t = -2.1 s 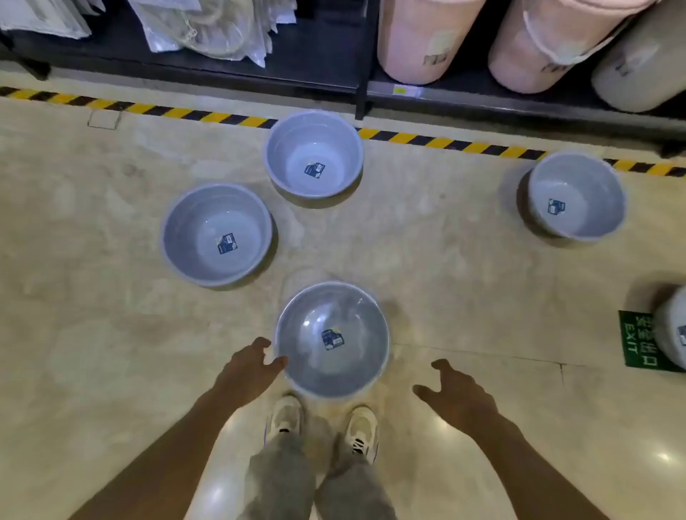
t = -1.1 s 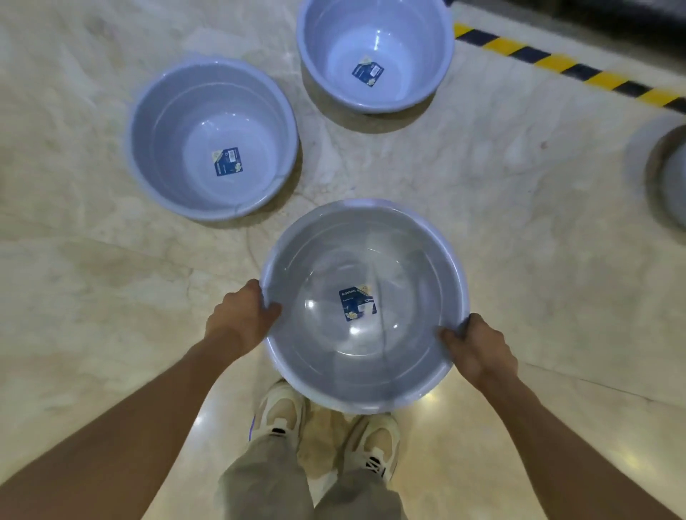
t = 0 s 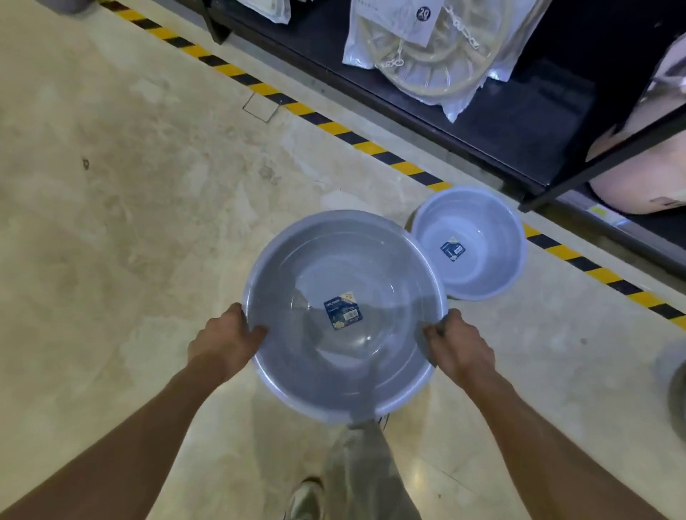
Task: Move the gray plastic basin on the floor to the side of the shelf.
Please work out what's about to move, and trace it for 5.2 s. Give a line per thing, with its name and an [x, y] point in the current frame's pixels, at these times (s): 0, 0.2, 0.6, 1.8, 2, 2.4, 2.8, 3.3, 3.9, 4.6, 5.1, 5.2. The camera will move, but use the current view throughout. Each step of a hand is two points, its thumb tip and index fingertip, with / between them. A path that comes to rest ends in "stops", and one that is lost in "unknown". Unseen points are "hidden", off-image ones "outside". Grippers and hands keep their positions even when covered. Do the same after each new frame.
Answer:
gray plastic basin: [344, 316] [345, 293] [335, 289] [351, 259] [387, 232] [496, 217] [538, 224] [487, 239] [470, 243] [638, 295] outside outside
left hand: [263, 326]/[243, 332] [278, 298]/[256, 306] [276, 292]/[265, 297] [294, 258]/[276, 257] [317, 228]/[302, 223] [411, 189]/[396, 178] [474, 195]/[451, 187] [442, 216]/[424, 210] [420, 221]/[419, 214] [577, 239]/[571, 226] outside outside
right hand: [430, 324]/[443, 332] [418, 298]/[431, 306] [394, 299]/[404, 304] [415, 281]/[424, 284] [459, 264]/[470, 269] [569, 274]/[584, 286] [599, 282]/[609, 293] [527, 282]/[536, 289] [502, 284]/[507, 290] [670, 370]/[672, 387] outside outside

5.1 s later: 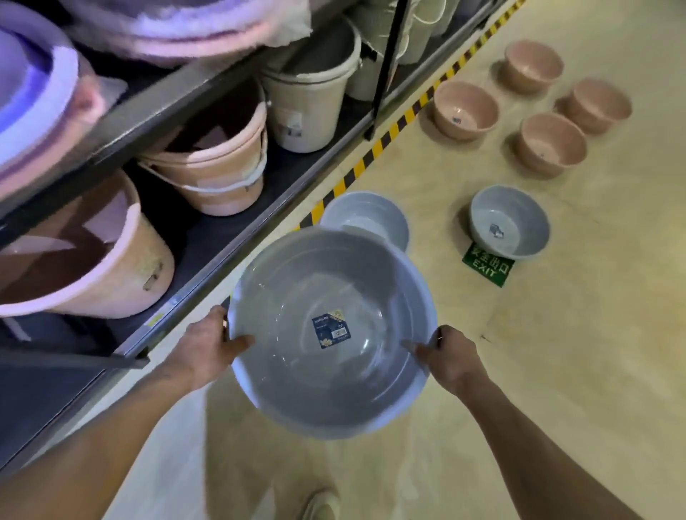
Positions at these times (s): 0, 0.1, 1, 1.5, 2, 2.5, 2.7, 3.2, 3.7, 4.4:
gray plastic basin: [332, 330] [352, 318] [371, 250] [368, 253] [360, 257] [396, 222] [425, 207] [499, 204] [501, 229] [478, 252]
left hand: [252, 336]/[233, 329] [279, 314]/[263, 306] [335, 216]/[324, 205] [335, 222]/[329, 213] [330, 230]/[320, 222] [366, 173]/[362, 167] [395, 145]/[400, 132] [495, 126]/[500, 114] [509, 160]/[510, 153] [479, 202]/[476, 194]
right hand: [407, 340]/[431, 352] [429, 326]/[452, 338] [429, 235]/[437, 239] [417, 241]/[422, 246] [404, 249]/[411, 251] [450, 211]/[450, 209] [500, 194]/[498, 193] [605, 195]/[602, 194] [575, 224]/[574, 233] [538, 249]/[543, 258]

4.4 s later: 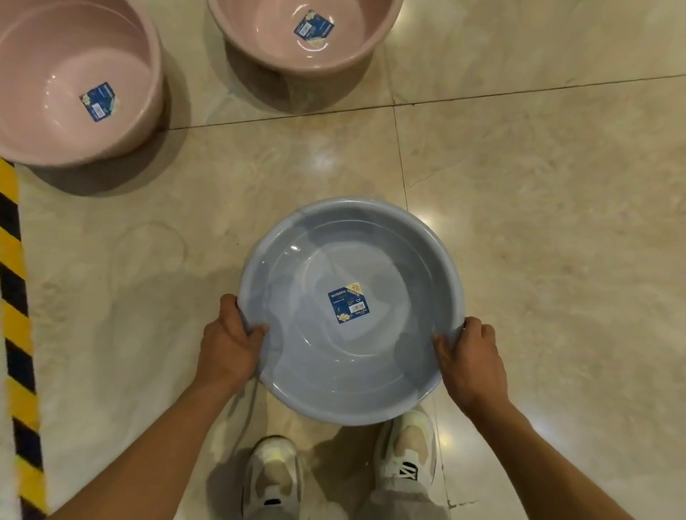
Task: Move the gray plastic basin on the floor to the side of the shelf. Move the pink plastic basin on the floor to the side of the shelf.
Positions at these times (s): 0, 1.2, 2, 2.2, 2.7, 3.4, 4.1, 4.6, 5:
gray plastic basin: [352, 311] [346, 284] stops

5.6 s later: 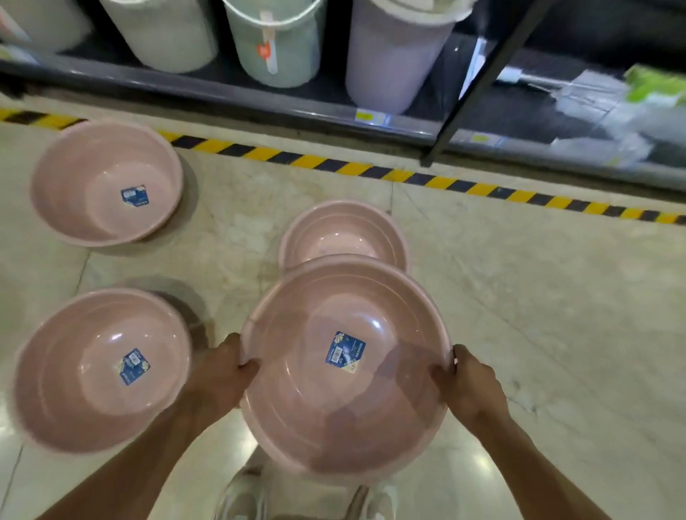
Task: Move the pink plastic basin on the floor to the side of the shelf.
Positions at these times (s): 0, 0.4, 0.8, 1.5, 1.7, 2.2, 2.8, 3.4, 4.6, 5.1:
pink plastic basin: [345, 367] [357, 267] [348, 250] [341, 258] [311, 253] [155, 303] [85, 370] [110, 369] [88, 158] [109, 174]
left hand: [255, 360]/[246, 357] [271, 257]/[260, 256] [284, 252]/[278, 232] [277, 268]/[272, 265] [248, 275]/[239, 275] [69, 375]/[50, 376] [27, 460]/[18, 473] [77, 451]/[69, 458] [44, 220]/[33, 226] [70, 234]/[58, 237]
right hand: [438, 365]/[446, 369] [445, 267]/[456, 274] [415, 247]/[420, 246] [392, 249]/[400, 246] [366, 235]/[374, 229] [218, 234]/[226, 219] [125, 292]/[135, 277] [157, 307]/[162, 294] [136, 119]/[139, 111] [155, 141]/[156, 131]

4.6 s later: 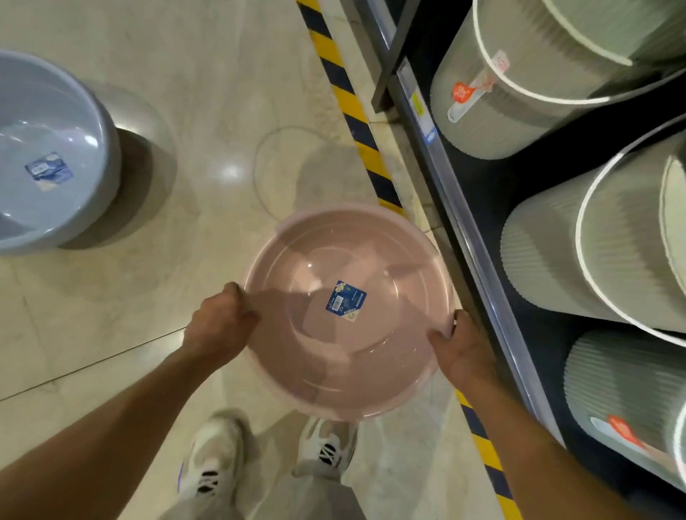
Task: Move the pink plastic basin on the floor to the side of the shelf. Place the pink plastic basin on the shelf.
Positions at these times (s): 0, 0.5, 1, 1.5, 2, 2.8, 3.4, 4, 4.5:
pink plastic basin: [347, 310] [344, 302] [289, 276] outside outside outside outside hidden hidden
left hand: [251, 310]/[237, 310] [255, 308]/[245, 302] [174, 293]/[158, 296] outside outside outside outside unknown
right hand: [428, 327]/[439, 312] [412, 321]/[424, 303] [385, 273]/[387, 264] [98, 99]/[126, 97] [27, 76]/[46, 79] [78, 113]/[102, 112] [56, 107]/[63, 93] unknown

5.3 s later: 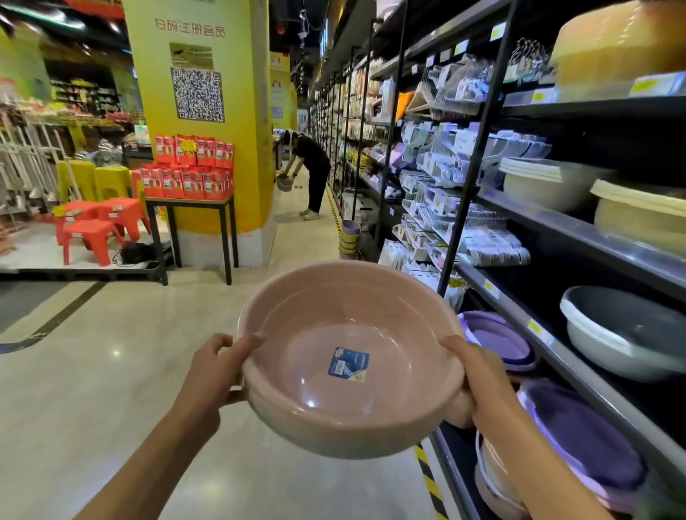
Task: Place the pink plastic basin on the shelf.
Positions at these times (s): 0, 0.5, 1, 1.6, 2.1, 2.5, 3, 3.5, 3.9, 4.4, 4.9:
pink plastic basin: [352, 356] [364, 264] [400, 236] [463, 236] [487, 243] [498, 246] [507, 254] [509, 261] [504, 252] [508, 257] [517, 262]
left hand: [262, 331]/[255, 344] [310, 246]/[307, 249] [364, 221]/[363, 223] [435, 220]/[436, 222] [468, 232]/[469, 233] [481, 230]/[485, 235] [490, 231]/[487, 245] [491, 243]/[488, 253] [485, 241]/[488, 241] [487, 248]/[492, 253] [496, 250]/[495, 260]
right hand: [441, 338]/[440, 343] [420, 261]/[419, 269] [446, 242]/[445, 247] [499, 248]/[497, 252] [514, 250]/[512, 255] [525, 249]/[530, 264] [533, 265]/[537, 275] [527, 270]/[538, 288] [516, 265]/[524, 270] [516, 263]/[525, 271] [527, 275]/[540, 283]

